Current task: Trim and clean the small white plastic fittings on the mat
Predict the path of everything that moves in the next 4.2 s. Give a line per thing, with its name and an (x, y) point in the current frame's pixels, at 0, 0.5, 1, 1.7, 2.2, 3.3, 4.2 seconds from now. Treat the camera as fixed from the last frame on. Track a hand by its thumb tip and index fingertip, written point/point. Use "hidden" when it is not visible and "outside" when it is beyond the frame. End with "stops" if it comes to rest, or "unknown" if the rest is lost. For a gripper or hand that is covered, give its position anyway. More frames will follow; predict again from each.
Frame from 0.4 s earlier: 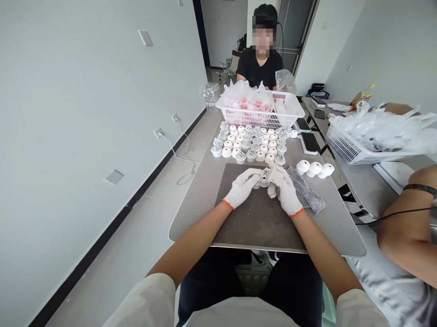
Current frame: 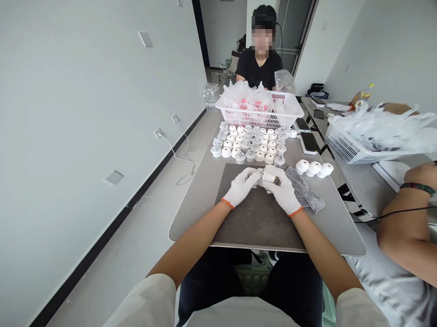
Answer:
left hand: (260, 173)/(259, 177) (259, 173)/(260, 181) (259, 173)/(262, 172) (265, 185)/(264, 173) (265, 184)/(264, 174) (256, 179)/(259, 168) (259, 183)/(261, 177)

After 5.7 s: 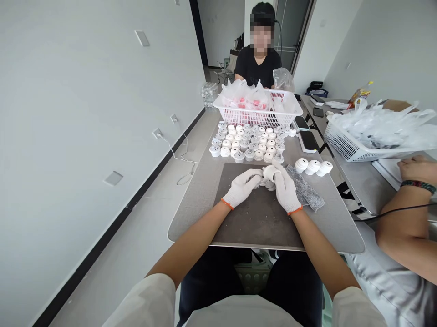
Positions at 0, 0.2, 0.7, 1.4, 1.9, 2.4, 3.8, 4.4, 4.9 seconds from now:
small white plastic fitting: (269, 174) (266, 176) (268, 177) (265, 178) (270, 180) (262, 179) (267, 177) stops
left hand: (260, 178)/(263, 174) (261, 178)/(261, 171) (259, 176)/(261, 177) (261, 177)/(261, 177) (259, 177)/(262, 176) (254, 171)/(250, 179) (258, 173)/(259, 173) stops
right hand: (275, 173)/(272, 162) (273, 172)/(266, 167) (266, 176)/(269, 167) (261, 178)/(262, 173) (274, 167)/(260, 184) (263, 179)/(261, 165) (262, 179)/(265, 165) (260, 182)/(265, 164) (260, 183)/(263, 166)

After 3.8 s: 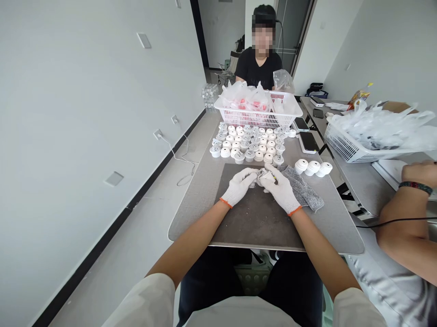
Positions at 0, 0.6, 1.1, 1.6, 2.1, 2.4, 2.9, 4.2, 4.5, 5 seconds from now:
right hand: (262, 179)/(265, 165) (260, 182)/(265, 165) (259, 183)/(263, 166) (259, 184)/(263, 167) (259, 185)/(262, 167) (259, 185)/(262, 168) (259, 185)/(261, 169) (271, 199)/(264, 190) (266, 187)/(262, 179) (260, 184)/(260, 170)

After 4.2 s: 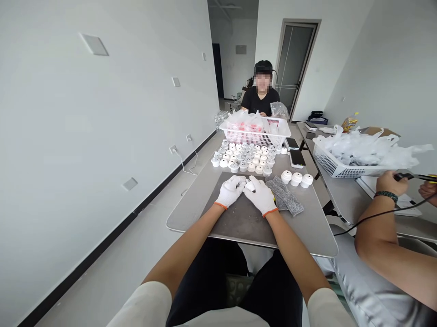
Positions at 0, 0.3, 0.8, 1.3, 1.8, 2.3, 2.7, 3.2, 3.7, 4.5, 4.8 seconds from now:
right hand: (248, 195)/(246, 190) (248, 188)/(247, 183) (246, 187)/(248, 177) (250, 181)/(252, 174) (248, 180)/(248, 175) (247, 181)/(248, 175) (247, 181)/(249, 176) (246, 181)/(246, 179) (246, 188)/(249, 180) (247, 182)/(249, 178) (247, 183)/(249, 179)

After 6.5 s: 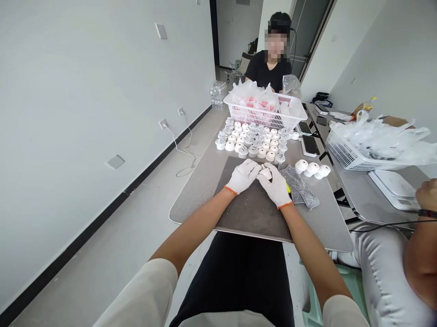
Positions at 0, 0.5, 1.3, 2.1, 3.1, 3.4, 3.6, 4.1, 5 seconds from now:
right hand: (308, 194)/(299, 182) (259, 181)/(258, 167) (260, 179)/(261, 166) (264, 178)/(261, 169) (263, 177)/(259, 169) (262, 177)/(259, 167) (262, 177)/(258, 166) (263, 176)/(259, 166) (261, 177)/(263, 163)

